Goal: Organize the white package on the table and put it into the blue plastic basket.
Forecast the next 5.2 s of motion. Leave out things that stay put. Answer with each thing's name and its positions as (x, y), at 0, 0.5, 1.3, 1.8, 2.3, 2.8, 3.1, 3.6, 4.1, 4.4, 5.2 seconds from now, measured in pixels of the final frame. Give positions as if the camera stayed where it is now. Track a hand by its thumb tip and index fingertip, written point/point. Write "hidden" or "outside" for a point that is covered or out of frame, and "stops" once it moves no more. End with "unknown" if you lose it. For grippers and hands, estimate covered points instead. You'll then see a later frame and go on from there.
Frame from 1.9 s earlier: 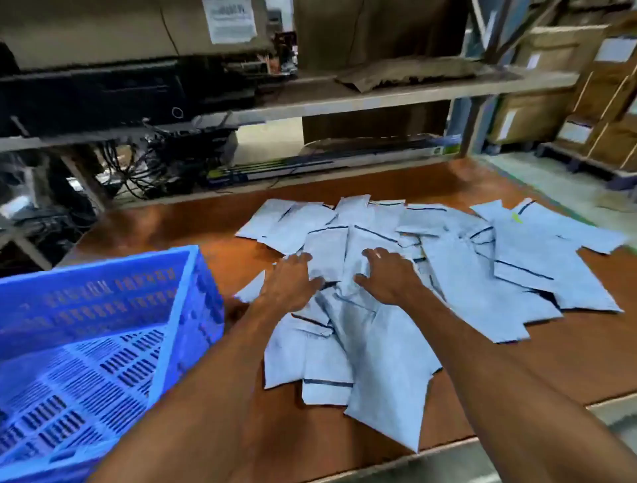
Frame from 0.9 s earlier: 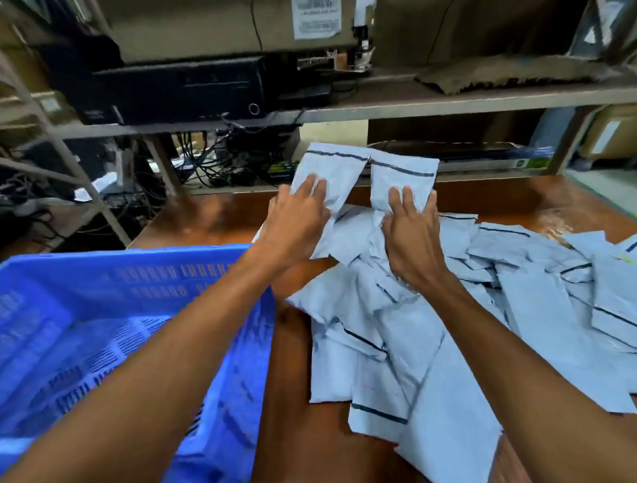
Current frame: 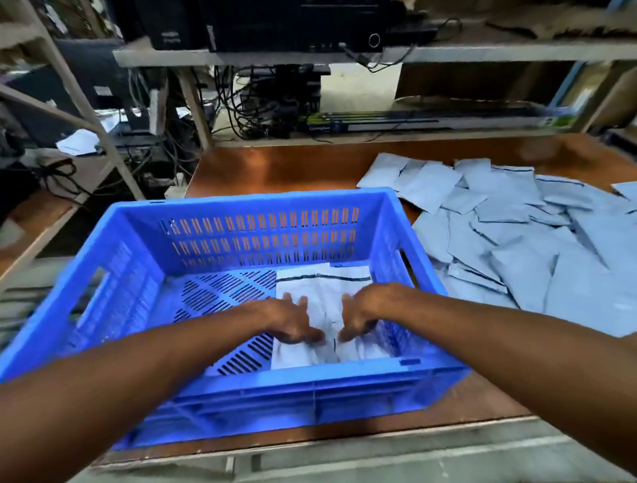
white package: (526, 271) (526, 271) (526, 271) (533, 287) (529, 310) (422, 170) (196, 271) (181, 337) (178, 337) (183, 315) (183, 315)
white package: (587, 294) (587, 294) (590, 321) (628, 312) (614, 325) (565, 158) (295, 243) (240, 321) (240, 328) (250, 322) (250, 322)
left hand: (325, 334)/(313, 293) (310, 359)/(304, 291) (548, 293)/(526, 272) (547, 294)/(520, 248) (549, 330)/(541, 291) (416, 202)/(449, 129) (191, 277)/(197, 228) (192, 335)/(202, 318) (191, 377)/(200, 298) (196, 336)/(203, 274) (490, 300)/(472, 268)
right hand: (341, 337)/(353, 307) (359, 353)/(358, 311) (544, 319)/(573, 295) (595, 323)/(600, 295) (598, 334)/(578, 319) (546, 198)/(531, 167) (284, 251)/(290, 258) (223, 342)/(239, 318) (226, 372)/(218, 308) (241, 291)/(245, 262) (513, 296)/(507, 289)

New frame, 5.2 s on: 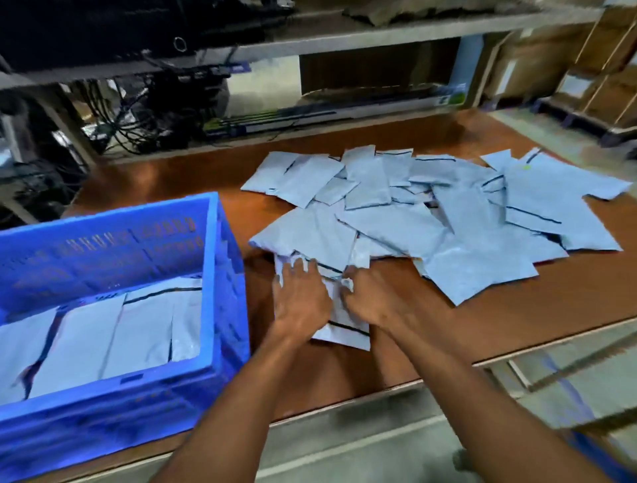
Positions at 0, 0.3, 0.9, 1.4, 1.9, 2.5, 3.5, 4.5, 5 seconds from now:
white package: (281, 234) (285, 230) (285, 287) (283, 303) (262, 198) (72, 287) (115, 331) stops
white package with black stripe: (343, 321) (350, 314) (407, 308) (418, 315) (380, 214) (136, 297) (185, 311) stops
white package: (291, 289) (291, 289) (291, 289) (291, 289) (291, 289) (291, 289) (291, 289) (300, 299) (283, 312)
white package: (326, 237) (326, 237) (326, 237) (326, 237) (326, 237) (326, 237) hidden (348, 255) (364, 296)
left hand: (322, 289)/(311, 260) (312, 238)/(287, 215) (311, 321)/(279, 308) (307, 338)/(294, 303) (280, 243)/(265, 191) (85, 321)/(82, 292) (160, 247)/(156, 206) (325, 326)/(317, 309) (318, 314)/(296, 282)
right hand: (341, 282)/(345, 275) (336, 308)/(356, 273) (384, 308)/(397, 283) (407, 323)/(401, 302) (390, 215)/(395, 185) (129, 294)/(132, 298) (165, 229)/(166, 212) (368, 286)/(384, 303) (348, 321)/(338, 292)

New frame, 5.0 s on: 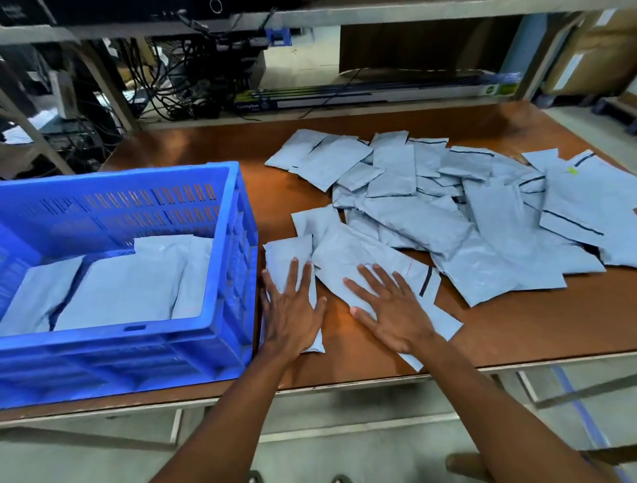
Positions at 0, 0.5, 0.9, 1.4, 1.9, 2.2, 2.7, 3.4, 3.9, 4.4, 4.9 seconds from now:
white package: (292, 289) (304, 285) (177, 96) (40, 276) (62, 306) (53, 307) (51, 280) stops
white package: (373, 284) (380, 299) (260, 136) (55, 269) (97, 297) (95, 302) (91, 293) stops
white package with black stripe: (430, 294) (430, 294) (430, 294) (430, 294) (430, 294) (430, 294) (430, 294) (332, 320) (304, 316) (308, 300) (310, 297)
white package: (317, 224) (317, 224) (317, 224) (317, 224) (317, 224) (317, 224) (317, 224) (317, 224) (327, 240) (360, 289) (374, 298)
left hand: (325, 296)/(307, 262) (316, 303)/(317, 284) (150, 131)/(142, 98) (3, 272)/(14, 273) (20, 347)/(60, 269) (9, 353)/(58, 269) (178, 209)/(180, 161) (349, 288)/(323, 273) (309, 301)/(306, 268) (342, 310)/(319, 272) (312, 305)/(318, 275)
right hand: (354, 307)/(348, 276) (371, 294)/(369, 268) (243, 126)/(252, 94) (41, 254)/(64, 254) (88, 330)/(88, 272) (79, 332)/(87, 275) (206, 160)/(206, 157) (357, 309)/(364, 317) (333, 265)/(335, 256) (353, 304)/(351, 273) (366, 302)/(361, 284)

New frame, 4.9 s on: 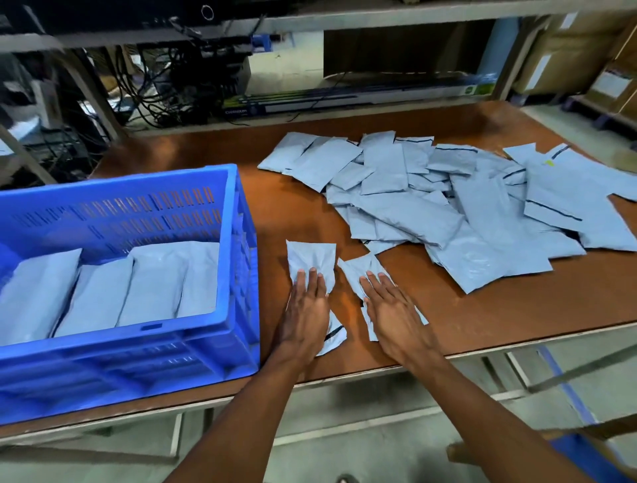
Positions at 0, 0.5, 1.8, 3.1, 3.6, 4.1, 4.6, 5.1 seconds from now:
white package with black stripe: (314, 294) (100, 158) (155, 289) stops
white package: (376, 291) (184, 144) (201, 281) stops
white package: hidden hidden hidden (304, 270) (296, 281) (294, 287) (291, 203) (28, 246)
white package: hidden hidden hidden (378, 232) (382, 243) (375, 244) (350, 179) (95, 185)
left hand: (315, 302)/(319, 273) (111, 185)/(107, 117) (237, 189)/(229, 155) (324, 265)/(318, 255) (327, 289)/(306, 260) (321, 287)/(301, 261) (326, 217)/(303, 171) (72, 250)/(43, 212)
right hand: (369, 295)/(361, 279) (196, 164)/(197, 128) (236, 172)/(234, 160) (362, 276)/(368, 261) (373, 274)/(373, 254) (370, 261)/(369, 237) (358, 213)/(354, 185) (148, 222)/(132, 179)

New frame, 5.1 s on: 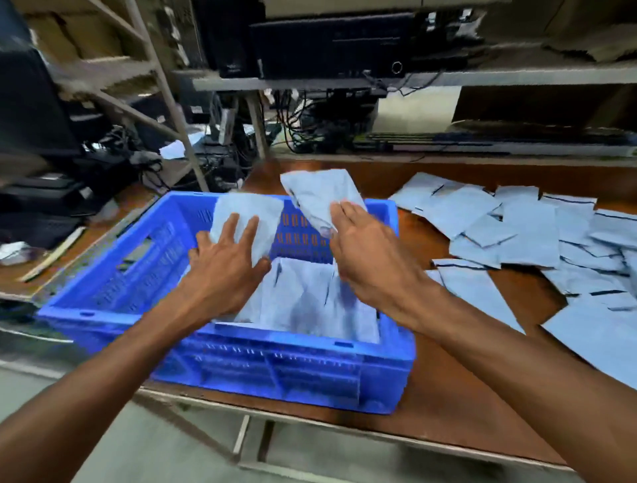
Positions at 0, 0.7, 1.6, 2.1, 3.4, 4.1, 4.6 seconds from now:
white package: (242, 244) (293, 295) stops
white package: (328, 209) (342, 304) stops
white package with black stripe: (478, 294) (478, 294) (487, 305) (454, 325) (326, 170) (213, 283) (210, 294)
white package: (597, 339) (597, 339) (632, 366) (542, 370) (423, 208) (265, 299) (269, 309)
left hand: (272, 255)/(253, 218) (300, 334)/(304, 268) (538, 354)/(512, 317) (495, 346)/(465, 312) (355, 197)/(339, 174) (215, 293)/(220, 272) (188, 317)/(211, 257)
right hand: (341, 245)/(337, 206) (347, 340)/(332, 267) (590, 354)/(588, 333) (533, 350)/(526, 318) (431, 213)/(431, 194) (231, 295)/(238, 295) (239, 334)/(244, 274)

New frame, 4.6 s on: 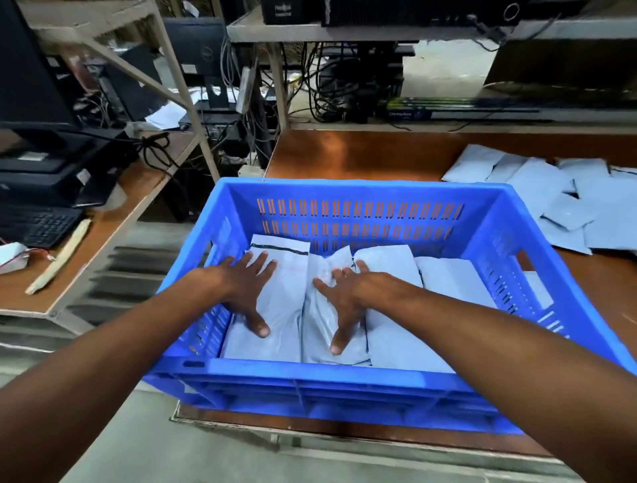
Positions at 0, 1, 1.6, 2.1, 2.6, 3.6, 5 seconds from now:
white package with black stripe: (269, 297) (264, 275) (264, 275) (264, 275) (264, 275) (264, 275) hidden
white package with black stripe: hidden (566, 337) (544, 337) (536, 336) outside (397, 299) hidden
white package with black stripe: hidden outside outside (621, 334) outside (452, 298) hidden
left hand: (266, 333)/(272, 256) outside/(599, 306) (588, 348)/(565, 313) (561, 344)/(557, 313) outside (427, 358)/(416, 269) (531, 195)/(501, 173)
right hand: (334, 351)/(315, 274) outside outside outside/(613, 314) outside (487, 331)/(436, 266) (534, 214)/(534, 191)

